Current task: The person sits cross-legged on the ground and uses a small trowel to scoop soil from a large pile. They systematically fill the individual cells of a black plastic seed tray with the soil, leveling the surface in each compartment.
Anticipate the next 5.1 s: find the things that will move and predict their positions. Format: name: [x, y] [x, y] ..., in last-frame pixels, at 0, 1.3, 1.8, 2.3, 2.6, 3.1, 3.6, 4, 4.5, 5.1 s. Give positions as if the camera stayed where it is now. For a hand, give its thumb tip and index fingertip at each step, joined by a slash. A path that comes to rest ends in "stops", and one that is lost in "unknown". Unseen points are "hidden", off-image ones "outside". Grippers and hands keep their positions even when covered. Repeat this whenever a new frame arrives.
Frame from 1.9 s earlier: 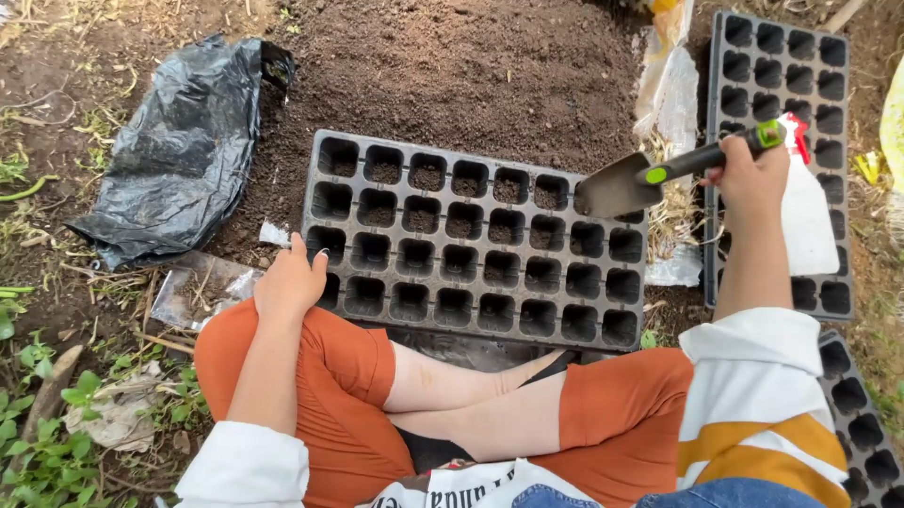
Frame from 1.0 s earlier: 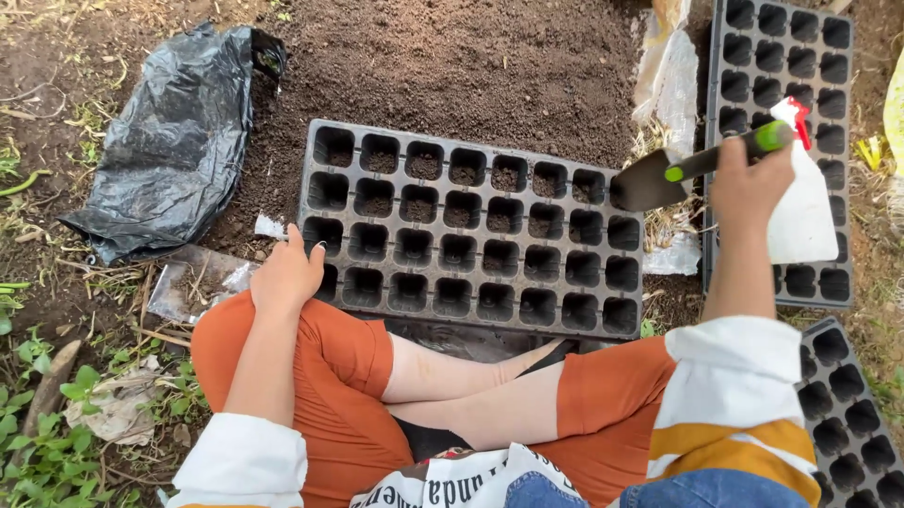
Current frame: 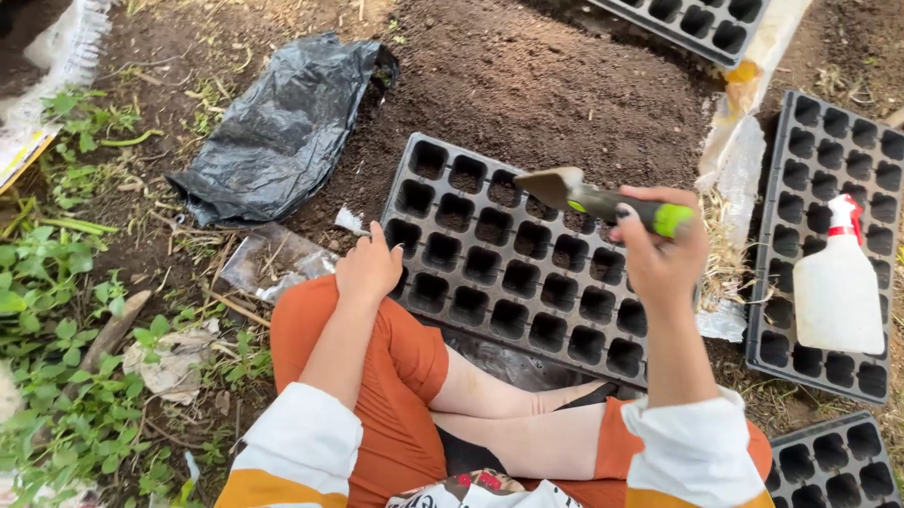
small garden trowel with black and green handle: [583, 200] [543, 156] [484, 168] [482, 155] [542, 145] [626, 200] [625, 219] [616, 227] [602, 237] [606, 237]
right hand: [627, 210]/[635, 195] [581, 146]/[580, 135] [508, 168]/[502, 158] [501, 144]/[498, 136] [595, 147]/[605, 130] [695, 249]/[701, 236] [686, 255]/[686, 251] [692, 267]/[662, 269] [606, 280]/[615, 262] [611, 266]/[611, 264]

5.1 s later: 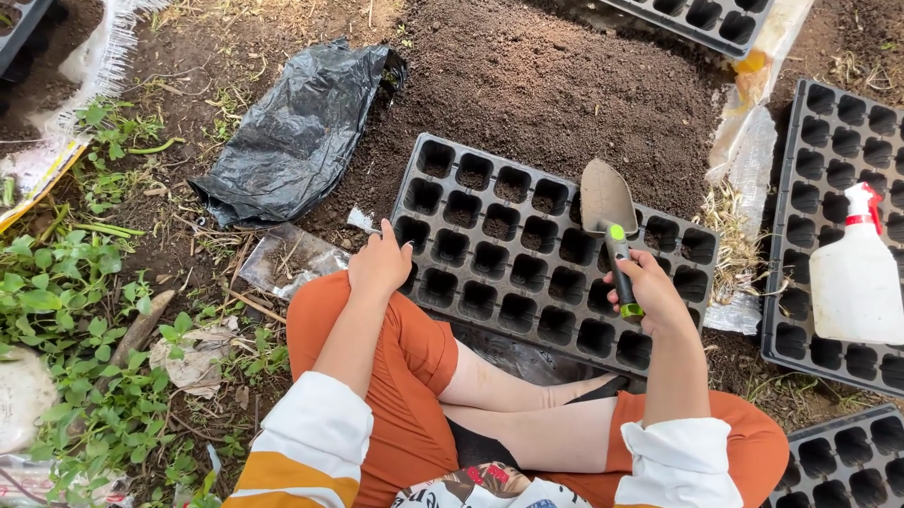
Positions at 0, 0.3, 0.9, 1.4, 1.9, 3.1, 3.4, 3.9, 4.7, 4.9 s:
small garden trowel with black and green handle: [614, 230] [616, 230] [623, 224] [619, 193] [593, 167] [532, 192] [507, 195] [500, 185] [511, 166] [503, 160]
right hand: [621, 258]/[620, 257] [622, 259]/[622, 258] [637, 260]/[650, 243] [638, 216]/[644, 206] [598, 189]/[607, 181] [570, 234]/[564, 203] [546, 221]/[537, 197] [539, 207]/[531, 183] [550, 207]/[548, 174] [532, 200]/[536, 172]

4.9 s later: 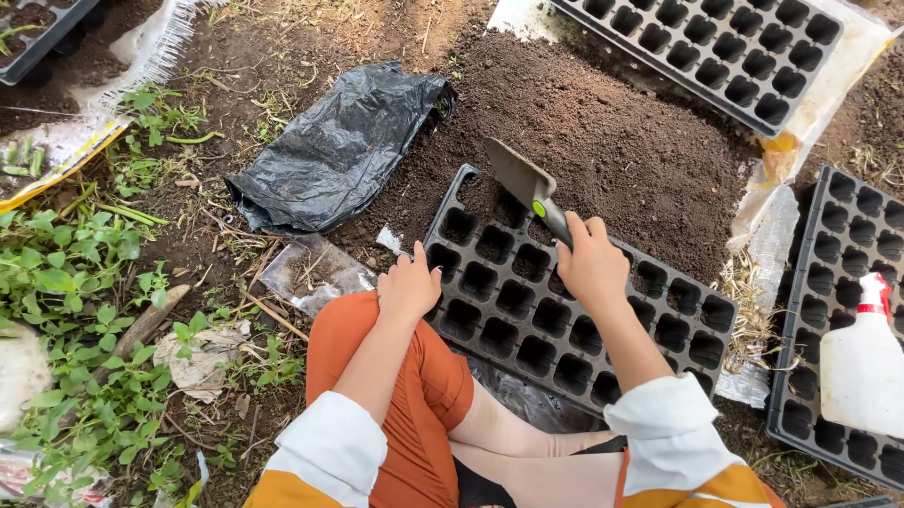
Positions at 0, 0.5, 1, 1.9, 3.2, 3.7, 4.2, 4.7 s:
small garden trowel with black and green handle: [540, 202] [554, 206] [549, 223] [639, 213] [572, 259] [571, 260] [569, 247] [581, 223]
right hand: [564, 245]/[570, 218] [580, 250]/[584, 220] [580, 265]/[582, 233] [645, 239]/[657, 227] [604, 301]/[603, 271] [608, 303]/[604, 273] [607, 278]/[600, 252] [605, 271]/[609, 237]

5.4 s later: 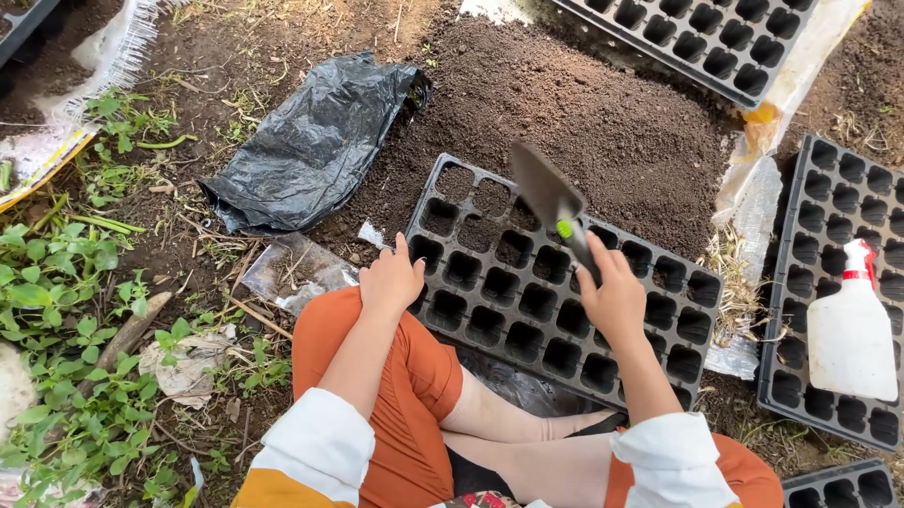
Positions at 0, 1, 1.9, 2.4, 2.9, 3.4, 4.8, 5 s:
small garden trowel with black and green handle: [564, 220] [591, 184] [537, 247] [521, 248] [509, 268] [515, 259] [509, 220] [518, 243]
right hand: [582, 268]/[587, 235] [594, 211]/[600, 203] [569, 295]/[569, 266] [554, 291]/[545, 264] [541, 315]/[534, 284] [531, 307]/[537, 277] [537, 263]/[533, 232] [553, 284]/[549, 250]

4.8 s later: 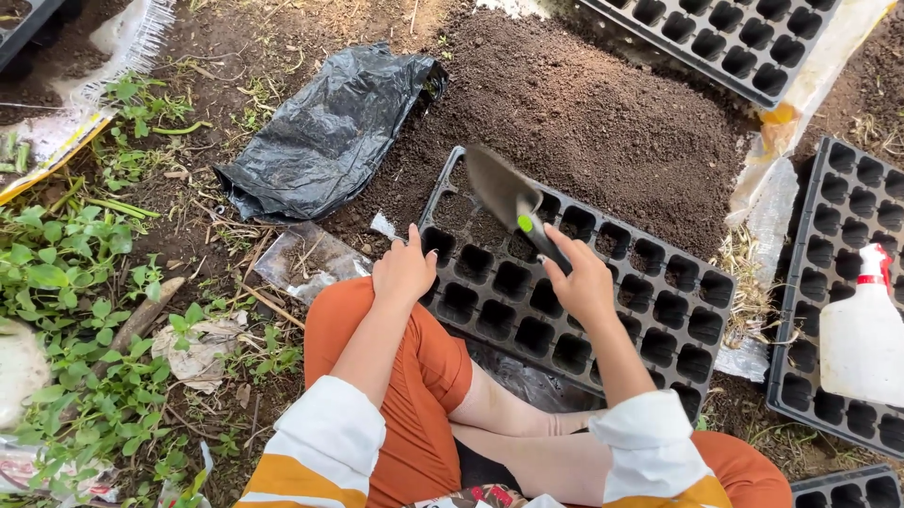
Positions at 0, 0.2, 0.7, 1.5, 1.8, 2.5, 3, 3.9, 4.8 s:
small garden trowel with black and green handle: [523, 216] [531, 239] [590, 182] [601, 212] [594, 256] [617, 233] [677, 211] [610, 206] [587, 276]
right hand: [549, 259]/[547, 228] [565, 281]/[562, 246] [600, 208]/[608, 197] [616, 256]/[621, 235] [614, 305]/[622, 276] [627, 283]/[632, 257] [660, 239]/[684, 230] [619, 252]/[629, 228] [606, 330]/[605, 301]

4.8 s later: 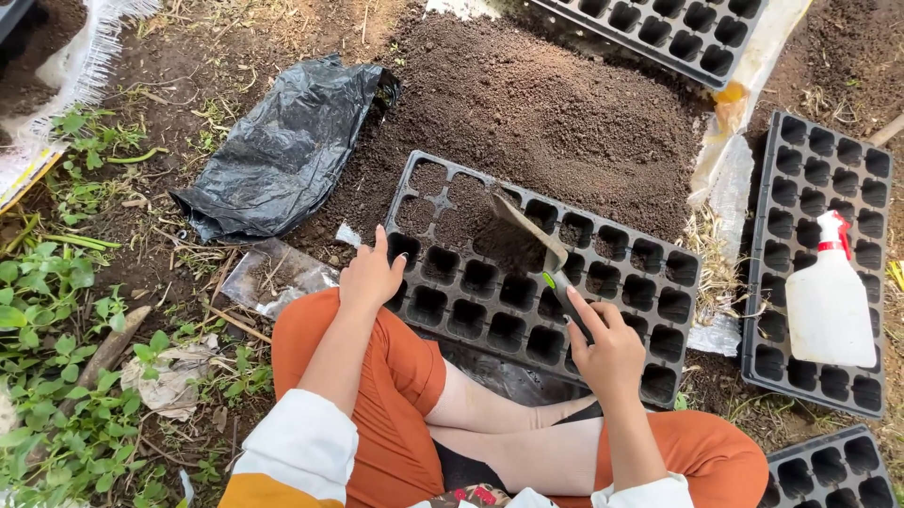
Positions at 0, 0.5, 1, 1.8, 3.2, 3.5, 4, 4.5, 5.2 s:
small garden trowel with black and green handle: [551, 268] [520, 270] [537, 250] [555, 229] [595, 222] [574, 189] [539, 147] [570, 176] [572, 274]
right hand: [575, 320]/[569, 291] [542, 320]/[538, 290] [557, 299]/[557, 269] [576, 275]/[578, 245] [614, 267]/[618, 242] [599, 213]/[599, 200] [548, 169]/[556, 160] [588, 215]/[590, 194] [579, 332]/[588, 301]

